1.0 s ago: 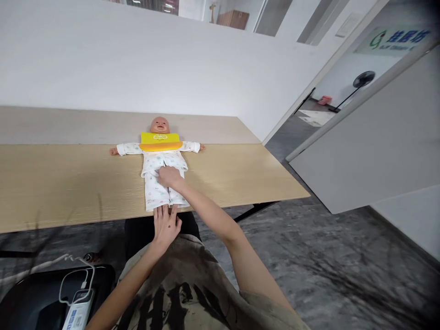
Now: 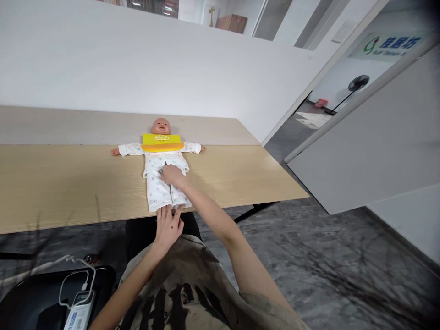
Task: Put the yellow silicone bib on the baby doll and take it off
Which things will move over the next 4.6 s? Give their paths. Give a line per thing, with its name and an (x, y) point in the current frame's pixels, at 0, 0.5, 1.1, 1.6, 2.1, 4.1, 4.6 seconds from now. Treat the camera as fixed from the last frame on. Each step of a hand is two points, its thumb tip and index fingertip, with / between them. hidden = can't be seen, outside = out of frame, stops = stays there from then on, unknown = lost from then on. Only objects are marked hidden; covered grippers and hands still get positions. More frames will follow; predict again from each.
left hand: (177, 218)/(180, 205) (176, 218)/(178, 205) (176, 217)/(176, 205) (174, 217)/(177, 205) (172, 214)/(174, 205) (118, 150)/(110, 145) (118, 150)/(117, 149)

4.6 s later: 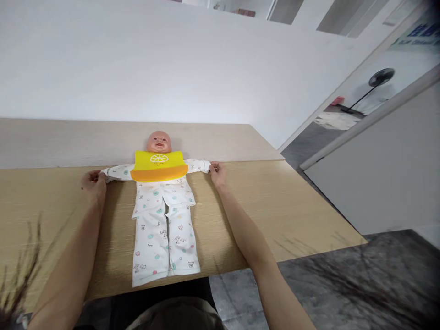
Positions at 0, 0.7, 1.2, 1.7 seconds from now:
left hand: (102, 175)/(102, 173) (132, 177)/(133, 172) (124, 174)/(124, 166) (140, 144)/(145, 147)
right hand: (210, 165)/(210, 164) (187, 173)/(182, 166) (197, 165)/(196, 162) (177, 142)/(174, 148)

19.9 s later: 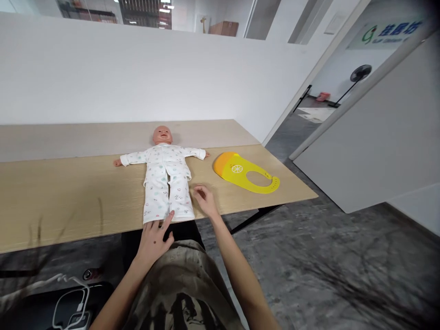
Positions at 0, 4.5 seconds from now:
right hand: (195, 192)/(194, 191) (204, 152)/(205, 156)

